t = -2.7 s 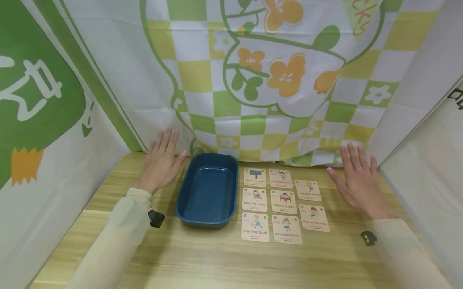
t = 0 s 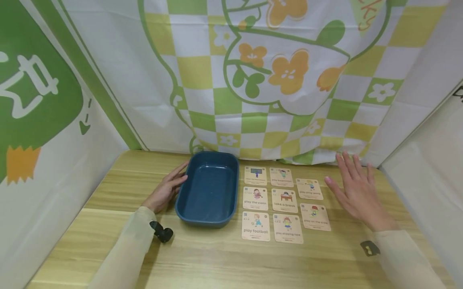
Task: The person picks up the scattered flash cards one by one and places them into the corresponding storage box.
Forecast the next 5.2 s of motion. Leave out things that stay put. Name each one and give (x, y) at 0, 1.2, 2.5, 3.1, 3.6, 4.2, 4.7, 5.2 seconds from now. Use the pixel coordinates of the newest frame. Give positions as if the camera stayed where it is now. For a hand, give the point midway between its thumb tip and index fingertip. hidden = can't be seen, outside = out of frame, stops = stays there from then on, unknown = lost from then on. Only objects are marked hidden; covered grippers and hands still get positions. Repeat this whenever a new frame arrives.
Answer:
"play on the slide" flash card: (315, 217) (315, 217) (316, 216) (320, 214) (321, 211) (319, 205) (309, 192) (297, 185)
right hand: (324, 166) (310, 213) (313, 213) (321, 208) (323, 207) (322, 200) (315, 188) (303, 182)

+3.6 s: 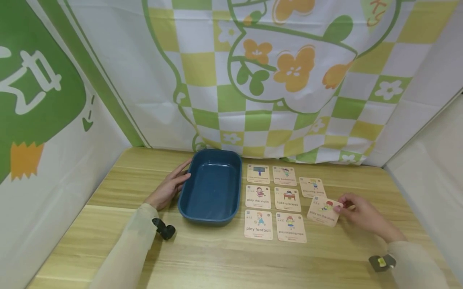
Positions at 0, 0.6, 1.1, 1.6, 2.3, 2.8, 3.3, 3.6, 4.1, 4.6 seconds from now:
"play on the slide" flash card: (325, 210) (323, 204) (313, 191) (301, 184) (269, 180) (245, 176) (230, 175) (225, 179) (224, 191) (224, 194)
right hand: (327, 207) (325, 199) (319, 188) (307, 181) (275, 177) (251, 172) (237, 170) (231, 175) (227, 186) (226, 191)

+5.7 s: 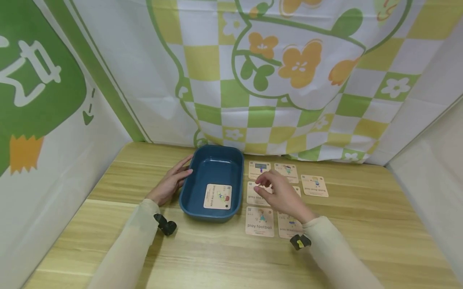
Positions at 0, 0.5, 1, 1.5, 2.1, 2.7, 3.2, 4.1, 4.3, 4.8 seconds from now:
right hand: (248, 186) (269, 188) (286, 192) (297, 188) (303, 187) (303, 185) (306, 184) (307, 184) (309, 185) (316, 186)

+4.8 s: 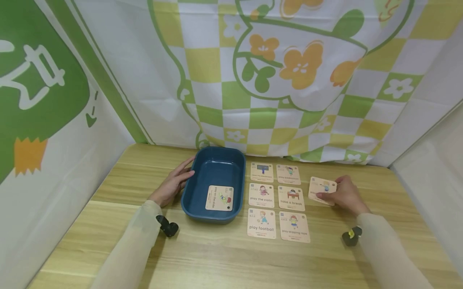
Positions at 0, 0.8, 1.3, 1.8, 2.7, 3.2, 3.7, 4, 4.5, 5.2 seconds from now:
"play ping-pong" flash card: (323, 191) (325, 193) (325, 193) (320, 184) (309, 173) (288, 173) (259, 174) (246, 176) (235, 179) (226, 195)
right hand: (318, 187) (328, 188) (327, 191) (324, 182) (314, 174) (292, 175) (265, 174) (253, 174) (243, 177) (231, 191)

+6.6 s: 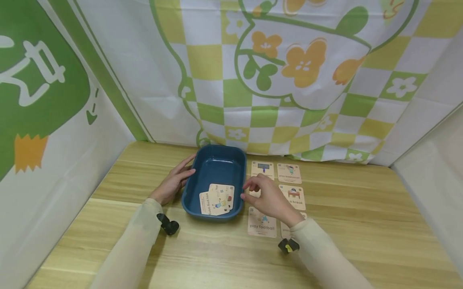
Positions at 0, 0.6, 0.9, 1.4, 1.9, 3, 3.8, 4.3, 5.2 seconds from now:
"play skipping rope" flash card: (291, 226) (291, 226) (291, 226) (291, 226) (291, 226) (299, 227) (298, 226) (299, 227) (301, 222)
right hand: (236, 192) (263, 191) (280, 191) (293, 195) (290, 210) (290, 225) (292, 225) (294, 222) (297, 213)

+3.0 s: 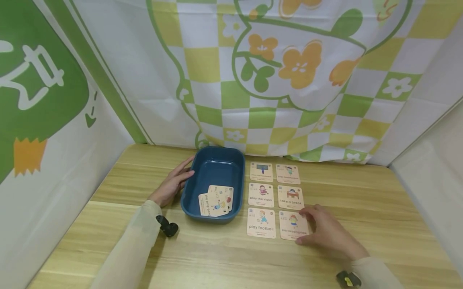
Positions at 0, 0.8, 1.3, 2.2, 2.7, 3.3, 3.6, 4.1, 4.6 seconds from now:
"play skipping rope" flash card: (294, 226) (294, 225) (295, 225) (296, 221) (296, 216) (290, 203) (285, 194) (280, 187) (255, 183)
right hand: (289, 225) (291, 225) (292, 222) (296, 214) (296, 212) (291, 201) (287, 194) (282, 187) (259, 183)

